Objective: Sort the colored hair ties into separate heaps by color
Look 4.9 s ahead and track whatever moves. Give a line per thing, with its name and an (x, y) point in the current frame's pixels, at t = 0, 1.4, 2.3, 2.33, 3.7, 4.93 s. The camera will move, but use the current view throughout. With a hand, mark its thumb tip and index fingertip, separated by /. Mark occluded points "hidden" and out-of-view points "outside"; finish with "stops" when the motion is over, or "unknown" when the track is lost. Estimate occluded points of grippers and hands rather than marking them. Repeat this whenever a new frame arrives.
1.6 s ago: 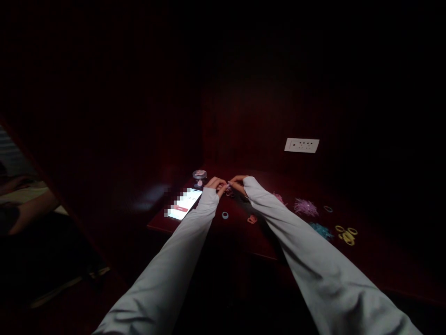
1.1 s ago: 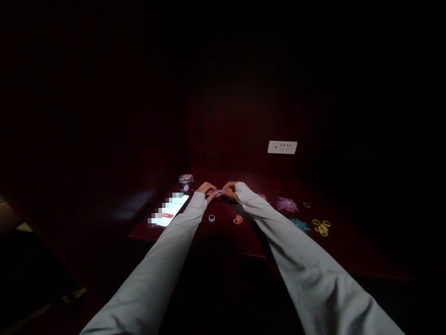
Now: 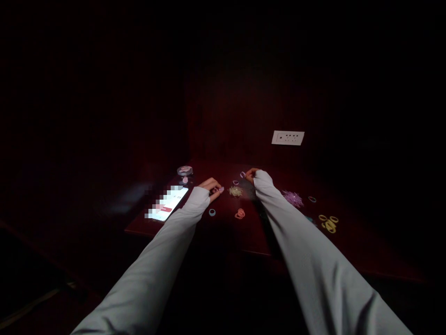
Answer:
left hand: (221, 188)/(220, 191) (220, 190)/(220, 190) (217, 189)/(216, 189) (217, 189)/(216, 189) (200, 189)/(205, 187) (217, 172)/(212, 175)

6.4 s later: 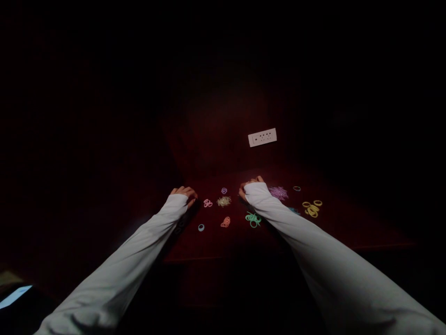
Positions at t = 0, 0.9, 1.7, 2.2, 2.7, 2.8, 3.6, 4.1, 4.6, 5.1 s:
left hand: (194, 199)/(196, 199) (189, 216)/(187, 217) (217, 185)/(214, 187) (175, 224)/(175, 223) (186, 223)/(185, 226) (197, 225)/(194, 227) (247, 201)/(250, 197) (249, 191)/(252, 190) (246, 192)/(249, 192) (235, 187)/(237, 188)
right hand: (241, 190)/(243, 191) (242, 193)/(243, 193) (241, 198)/(242, 197) (237, 196)/(239, 197) (239, 196)/(241, 197) (239, 196)/(241, 197) (274, 170)/(272, 175) (272, 172)/(274, 176) (264, 189)/(266, 189) (268, 191)/(268, 193)

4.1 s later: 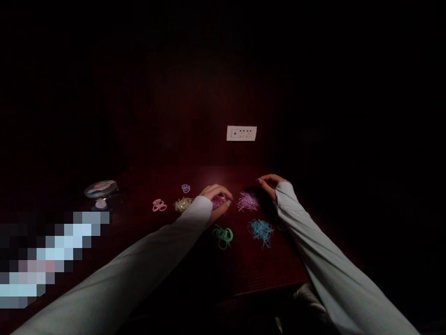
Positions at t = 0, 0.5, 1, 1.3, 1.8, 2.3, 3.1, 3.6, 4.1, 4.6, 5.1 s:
left hand: (227, 200)/(231, 199) (222, 200)/(225, 200) (207, 192)/(210, 193) (209, 195)/(212, 196) (212, 201)/(215, 201) (214, 195)/(218, 193) (227, 214)/(238, 210) (219, 206)/(222, 201) stops
right hand: (257, 178)/(256, 182) (242, 196)/(242, 196) (244, 199)/(244, 200) (245, 200)/(244, 199) (244, 199)/(244, 201) (248, 197)/(247, 199) (240, 198)/(238, 199) (263, 185)/(256, 181) (265, 192)/(262, 194) (252, 191)/(252, 193) (254, 195)/(251, 195)

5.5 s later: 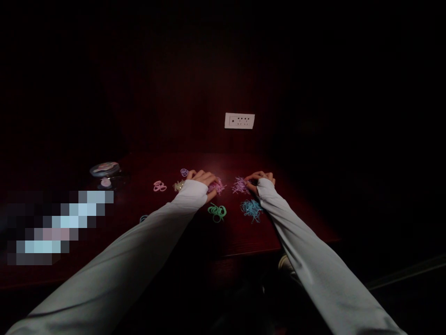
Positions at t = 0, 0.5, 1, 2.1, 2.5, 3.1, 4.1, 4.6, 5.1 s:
left hand: (214, 187)/(216, 184) (214, 188)/(216, 186) (215, 188)/(216, 186) (217, 189)/(218, 186) (221, 184)/(223, 182) (245, 175)/(245, 178) (244, 176)/(244, 179) (244, 177)/(243, 179) (246, 179)/(248, 176)
right hand: (244, 181)/(244, 181) (244, 177)/(245, 181) (245, 176)/(245, 179) (244, 183)/(243, 184) (241, 181)/(242, 181) (248, 176)/(248, 179) (247, 180)/(248, 181) (249, 176)/(250, 180) (254, 172)/(254, 177)

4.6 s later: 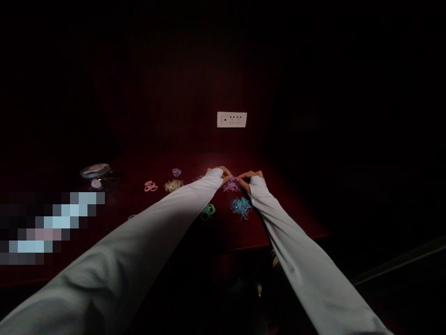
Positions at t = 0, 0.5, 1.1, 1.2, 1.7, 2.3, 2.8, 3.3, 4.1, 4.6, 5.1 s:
thin pink elastic band: (234, 178) (235, 174) (233, 174) (227, 174) (213, 175) hidden hidden hidden hidden hidden hidden
left hand: (230, 177)/(230, 179) (232, 178)/(234, 176) (231, 172)/(230, 175) (224, 171)/(222, 174) (210, 173)/(210, 176) (217, 197)/(224, 189) (224, 191)/(223, 190) (226, 192)/(230, 188) (227, 185)/(230, 184) (230, 180)/(232, 178) (227, 176)/(228, 178)
right hand: (234, 176)/(236, 180) (239, 172)/(239, 176) (238, 174)/(238, 177) (239, 175)/(239, 178) (243, 176)/(243, 180) (244, 176)/(242, 180) (242, 175)/(239, 183) (241, 175)/(238, 183) (237, 184)/(236, 185) (235, 180)/(235, 181) (236, 180)/(235, 181)

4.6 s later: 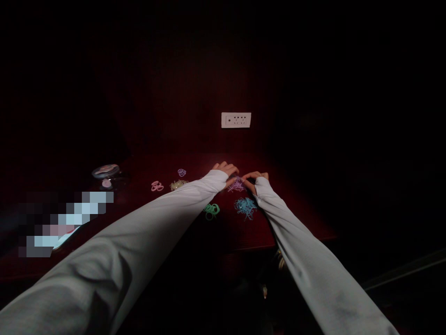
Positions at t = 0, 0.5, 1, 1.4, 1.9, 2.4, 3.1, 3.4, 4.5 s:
thin pink elastic band: hidden hidden hidden hidden hidden (239, 181) (230, 175) (212, 174) hidden
left hand: (235, 179)/(237, 177) (231, 174)/(232, 176) (215, 173)/(212, 175) (225, 178)/(220, 177) (235, 183)/(236, 180) (235, 181)/(236, 180) (226, 172)/(225, 174) (210, 169)/(208, 171) (232, 188)/(233, 184)
right hand: (239, 178)/(239, 180) (241, 179)/(240, 180) (243, 183)/(242, 183) (246, 176)/(244, 178) (243, 174)/(241, 177) (243, 174)/(241, 178) (240, 179)/(239, 182) (237, 184)/(234, 190) (238, 185)/(237, 183)

